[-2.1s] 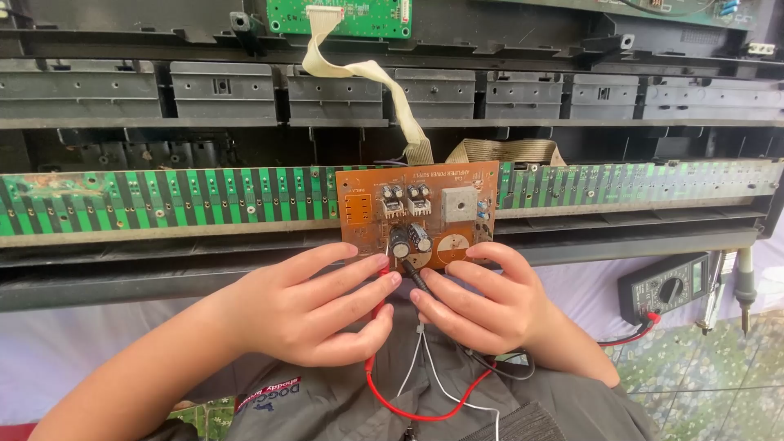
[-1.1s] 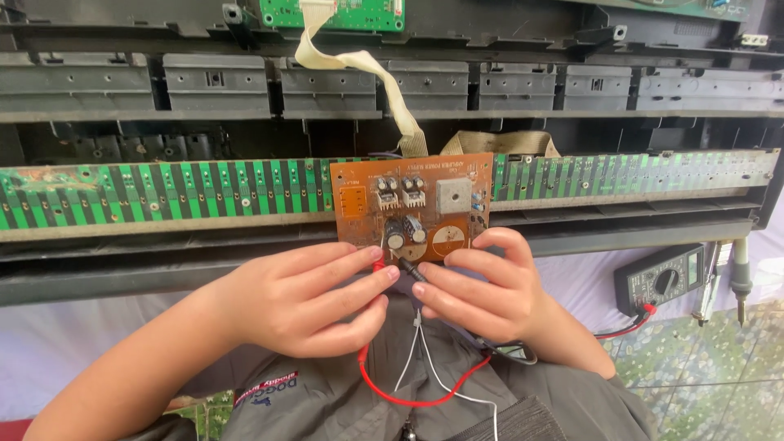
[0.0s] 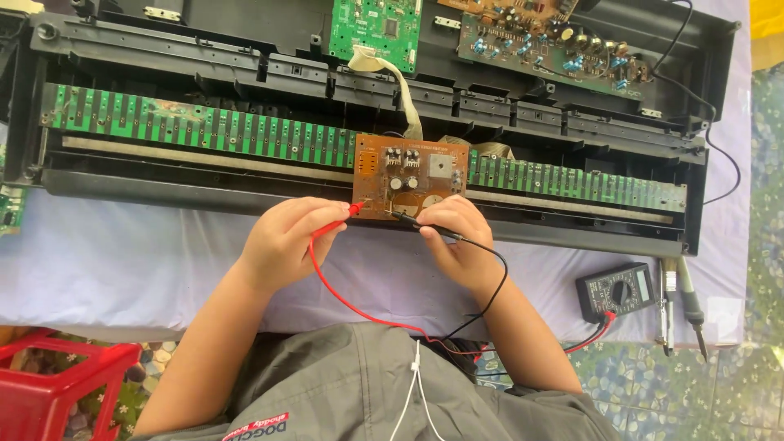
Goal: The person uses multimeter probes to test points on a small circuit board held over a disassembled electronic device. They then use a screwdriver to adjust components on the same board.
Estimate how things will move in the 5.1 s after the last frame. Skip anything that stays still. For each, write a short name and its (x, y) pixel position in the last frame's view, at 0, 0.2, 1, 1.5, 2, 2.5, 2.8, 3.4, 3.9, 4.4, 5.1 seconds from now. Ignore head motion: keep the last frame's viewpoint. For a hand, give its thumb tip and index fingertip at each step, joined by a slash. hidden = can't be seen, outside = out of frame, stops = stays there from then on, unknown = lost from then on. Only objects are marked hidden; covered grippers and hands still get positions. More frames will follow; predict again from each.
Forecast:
red multimeter probe: (334, 223) (333, 217) (361, 218) (367, 209) stops
black multimeter probe: (431, 228) (427, 224) (434, 226) (425, 221) (409, 218) (449, 207) (447, 205) (447, 202) (446, 201) (467, 202) (491, 183)
left hand: (342, 221)/(345, 217) (339, 217)/(346, 214) (360, 231)/(365, 227) (358, 221)/(367, 216) (357, 223)/(364, 218) stops
right hand: (422, 228)/(417, 223) (419, 224)/(414, 221) (432, 228)/(424, 224) (424, 232)/(420, 222) (410, 237)/(411, 229) (448, 209)/(445, 205) (441, 210)/(443, 204) (445, 208)/(443, 202) (444, 208)/(441, 202) (470, 216)/(467, 205) (498, 181)/(491, 184)

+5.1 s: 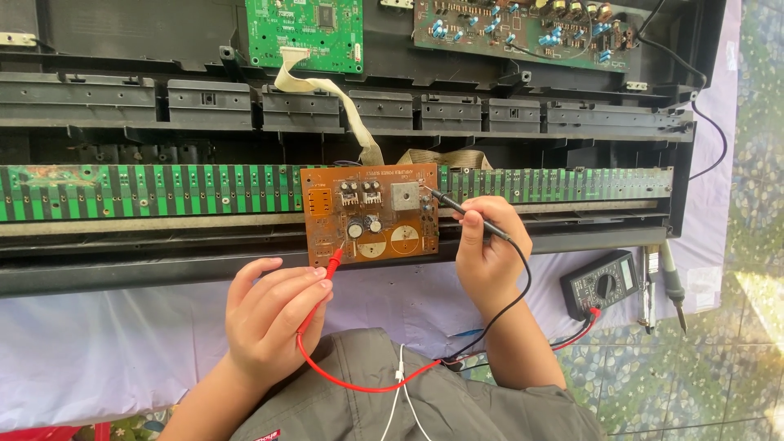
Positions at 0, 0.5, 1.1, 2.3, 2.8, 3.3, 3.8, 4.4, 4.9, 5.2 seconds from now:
red multimeter probe: (331, 271) (331, 269) (331, 271) (332, 274) (332, 273) (332, 273) (333, 273) (431, 265) (426, 254) (428, 250)
black multimeter probe: (466, 213) (465, 214) (465, 217) (473, 223) (475, 223) (479, 220) (474, 218) (479, 225) stops
left hand: (321, 286)/(326, 287) (323, 287)/(327, 288) (321, 289)/(326, 291) (325, 288)/(331, 292) (322, 288)/(329, 290) (322, 289)/(327, 287) (324, 287)/(329, 287) (428, 288)/(433, 293) (430, 287)/(442, 290) (429, 282)/(438, 283)
right hand: (474, 213)/(467, 211) (473, 216)/(467, 212) (470, 218)/(464, 213) (489, 220)/(473, 224) (492, 216)/(477, 222) (498, 211)/(477, 218) (494, 212)/(476, 217) (491, 213)/(471, 220) (484, 215)/(466, 220) (486, 219)/(467, 225)

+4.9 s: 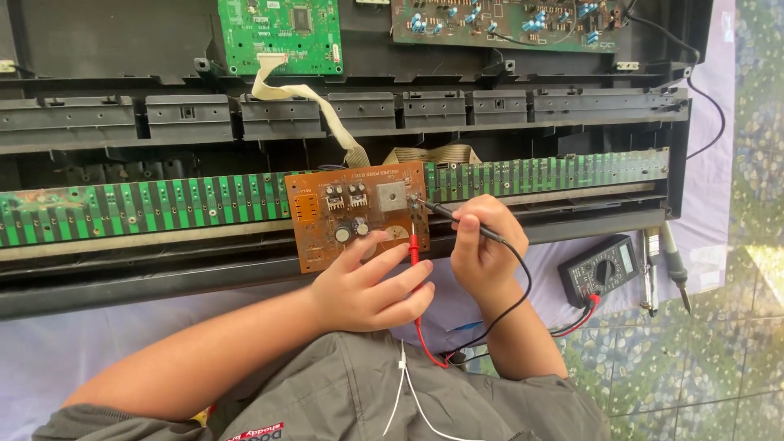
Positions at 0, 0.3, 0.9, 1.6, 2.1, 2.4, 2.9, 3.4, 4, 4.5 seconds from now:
black multimeter probe: (462, 220) (460, 222) (462, 221) (464, 219) (465, 223) (467, 222) (471, 223) stops
right hand: (469, 212)/(453, 218) (472, 217)/(455, 222) (473, 212)/(457, 220) (475, 212)/(457, 218) (472, 220)/(455, 221) (472, 218)/(455, 219) (478, 216)/(460, 219) (490, 212)/(465, 224) (474, 206)/(458, 225) (483, 203)/(461, 224)

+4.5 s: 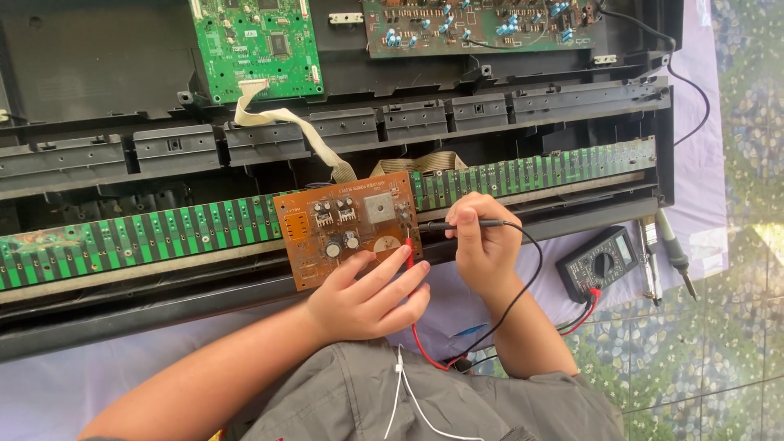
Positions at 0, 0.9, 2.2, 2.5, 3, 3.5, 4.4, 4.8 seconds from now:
red multimeter probe: (410, 260) (415, 272) (407, 273) (407, 274) (405, 275) (383, 274) (351, 267) (353, 274)
black multimeter probe: (463, 225) (462, 232) (446, 243) (449, 243) (447, 241) (430, 251) (391, 249) (394, 261)
left hand: (417, 300)/(427, 289) (421, 311)/(432, 303) (419, 305)/(431, 302) (417, 304)/(431, 303) (417, 301)/(430, 304) (396, 310)/(407, 307) (369, 291)/(379, 296) (368, 301)/(377, 296)
right hand: (468, 208)/(450, 230) (471, 208)/(456, 237) (448, 230)/(436, 243) (455, 230)/(442, 245) (453, 229)/(439, 240) (424, 245)/(429, 242) (403, 263)/(399, 255) (406, 268)/(401, 259)

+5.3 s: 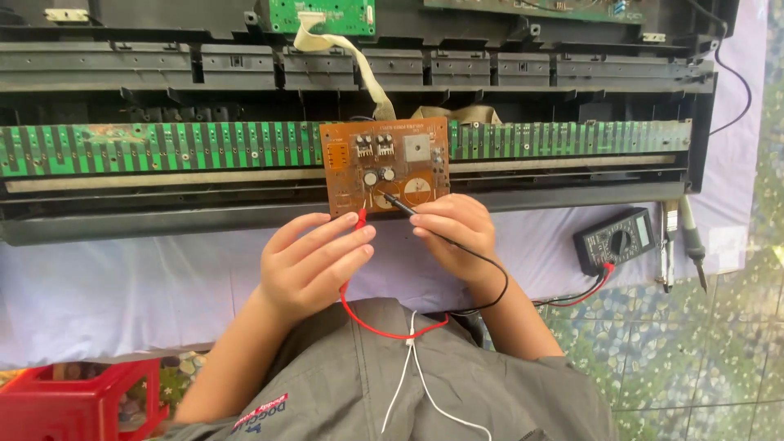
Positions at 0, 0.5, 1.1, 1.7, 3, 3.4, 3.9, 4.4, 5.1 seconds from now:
red multimeter probe: (359, 228) (354, 225) (454, 301) (780, 327) (711, 208) stops
black multimeter probe: (419, 219) (416, 223) (442, 281) (760, 302) (734, 181) (734, 181) (734, 181) hidden hidden
clear screwdriver with gold cap: (663, 249) (663, 249) (663, 249) (663, 249) (663, 249) (663, 249) (662, 247) (715, 236) (480, 108)
left hand: (350, 255)/(373, 250) (338, 250)/(364, 247) (454, 315)/(468, 293) (346, 265)/(380, 264) (361, 255)/(390, 268) (375, 258)/(393, 269) (375, 256)/(392, 268) (372, 259)/(392, 271) (375, 197)/(346, 131)
right hand: (414, 227)/(411, 222) (419, 239)/(409, 232) (448, 306)/(440, 299) (777, 325)/(759, 315) (684, 247)/(677, 239) (679, 270)/(682, 253) (650, 273)/(657, 279) (722, 250)/(716, 245) (520, 101)/(515, 86)

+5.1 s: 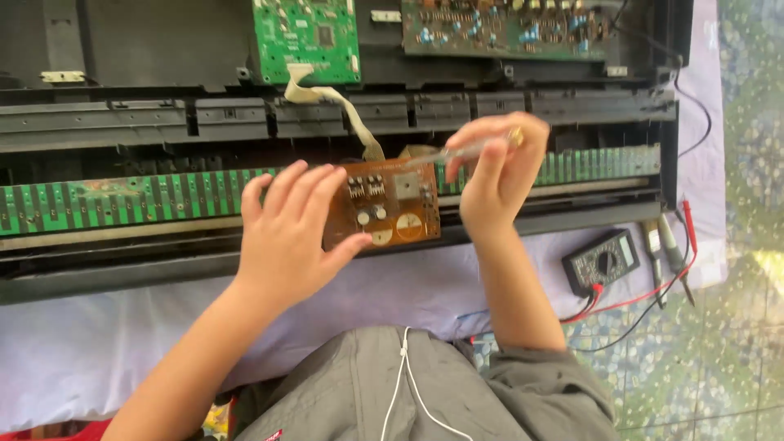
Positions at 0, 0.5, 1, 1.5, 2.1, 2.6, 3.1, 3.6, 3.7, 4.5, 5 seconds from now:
clear screwdriver with gold cap: (466, 151) (453, 199) (453, 203) (432, 178) (397, 190) (391, 200) (396, 206) (404, 193) (404, 195) (416, 199) (418, 185)
left hand: (370, 234)/(339, 173) (358, 226)/(340, 188) (359, 225)/(343, 187) (358, 223)/(337, 184) (358, 228)/(331, 181) stops
right hand: (502, 144)/(496, 129) (463, 201)/(469, 187) (462, 200)/(462, 187) (430, 170)/(430, 157) (379, 190)/(377, 170) (369, 201)/(369, 177) (374, 197)/(369, 185) (387, 187)/(374, 177) (387, 189)/(375, 178) (390, 190)/(387, 192) (402, 178)/(393, 170)

